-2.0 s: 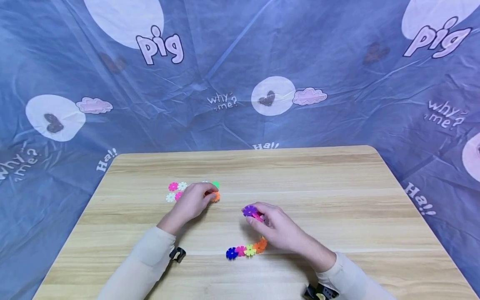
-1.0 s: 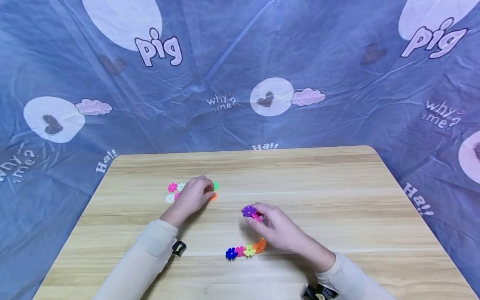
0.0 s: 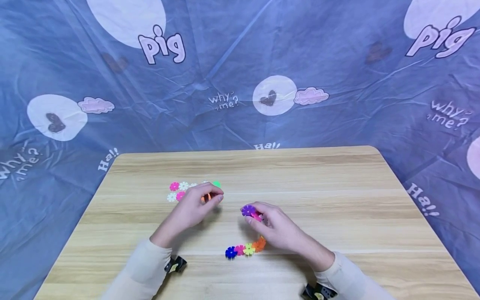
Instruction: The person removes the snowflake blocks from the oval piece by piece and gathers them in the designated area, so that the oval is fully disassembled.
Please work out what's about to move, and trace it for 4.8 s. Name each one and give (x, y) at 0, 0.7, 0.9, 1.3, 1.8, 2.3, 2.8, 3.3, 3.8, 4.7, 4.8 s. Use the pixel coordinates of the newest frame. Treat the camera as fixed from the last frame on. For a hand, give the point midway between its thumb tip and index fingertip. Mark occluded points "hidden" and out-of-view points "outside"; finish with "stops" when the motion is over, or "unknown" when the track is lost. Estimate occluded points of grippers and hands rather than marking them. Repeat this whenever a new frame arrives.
chain of colorful snowflake blocks: (254, 246) (255, 246) (254, 246) (253, 240) stops
purple snowflake block: (248, 211) (250, 213) (249, 213) (243, 208) (239, 208) (238, 209) (236, 209) (235, 208) (230, 195) (227, 186) (227, 186)
pink snowflake block: (257, 217) (257, 217) (257, 218) (251, 212) (249, 212) (248, 213) stops
left hand: (227, 199) (248, 215) (248, 216) (242, 211) (246, 215) (245, 215) (244, 216) (242, 213) (238, 199) (230, 187) (230, 187)

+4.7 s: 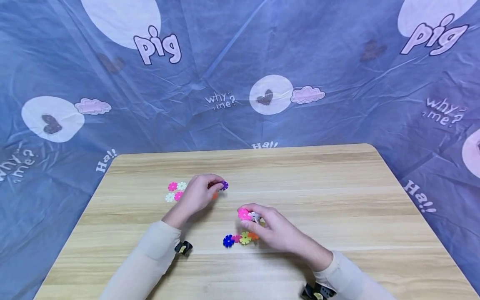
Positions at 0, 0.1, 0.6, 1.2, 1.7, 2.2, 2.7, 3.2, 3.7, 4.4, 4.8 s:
left hand: (227, 186) (227, 186) (227, 186) (227, 184) (225, 180) (226, 186) (233, 203) (240, 215) (241, 219) (239, 220) (243, 221)

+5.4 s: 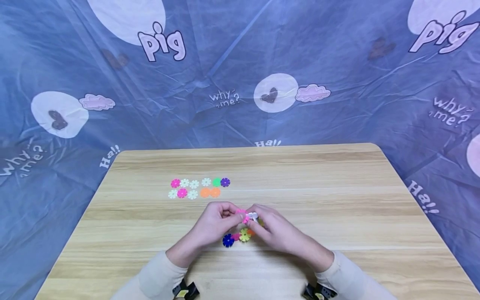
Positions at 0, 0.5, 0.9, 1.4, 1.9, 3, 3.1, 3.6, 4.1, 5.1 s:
pink snowflake block: (242, 215) (242, 217) (241, 215) (233, 205) (229, 199) (227, 194) stops
left hand: (249, 220) (249, 223) (247, 223) (238, 208) (233, 203) (230, 196) (230, 196) (232, 197) (239, 206) (249, 217)

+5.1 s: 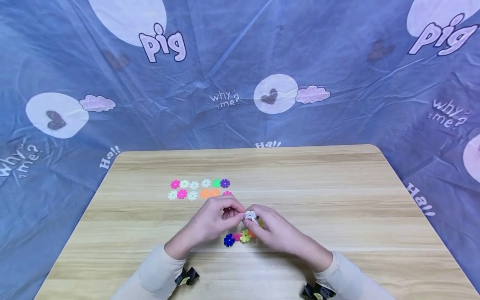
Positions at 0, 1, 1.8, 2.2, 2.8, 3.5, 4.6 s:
chain of colorful snowflake blocks: (247, 234) (255, 223) stops
white snowflake block: (250, 216) (240, 206) (239, 205) (238, 204) (232, 191) (237, 185) (237, 185)
left hand: (249, 218) (244, 212) (245, 211) (245, 209) (235, 194) (240, 186) (238, 183)
right hand: (248, 225) (251, 214) stops

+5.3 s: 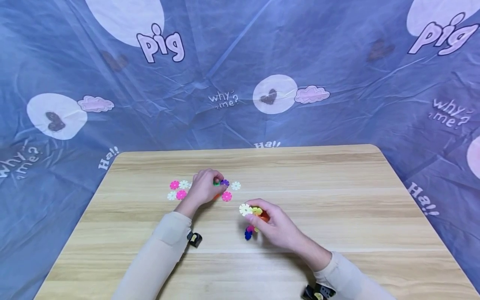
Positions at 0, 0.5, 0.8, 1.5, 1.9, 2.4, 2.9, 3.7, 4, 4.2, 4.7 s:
cream snowflake block: (245, 209) (245, 210) (245, 209) (244, 210) (242, 212) (236, 211) (235, 215) (235, 208) (234, 202) (236, 198) (237, 196)
left hand: (229, 185) (235, 192) (236, 198) (243, 209) (242, 215) (237, 215) (238, 220) (238, 212) (235, 208) (239, 203) (240, 198)
right hand: (249, 214) (249, 213) (249, 213) (248, 214) (246, 216) (243, 221) (241, 225) (246, 222) stops

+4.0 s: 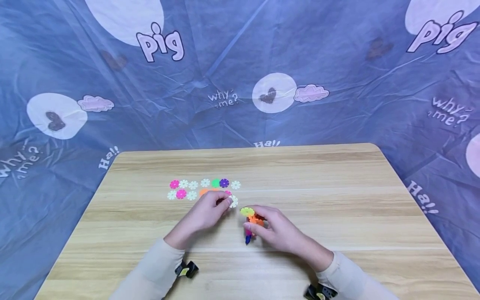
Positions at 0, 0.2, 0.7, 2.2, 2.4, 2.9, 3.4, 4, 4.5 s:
left hand: (235, 206) (238, 202) (240, 197) (238, 198) (239, 200) (246, 215) (248, 219) (245, 215) (245, 215)

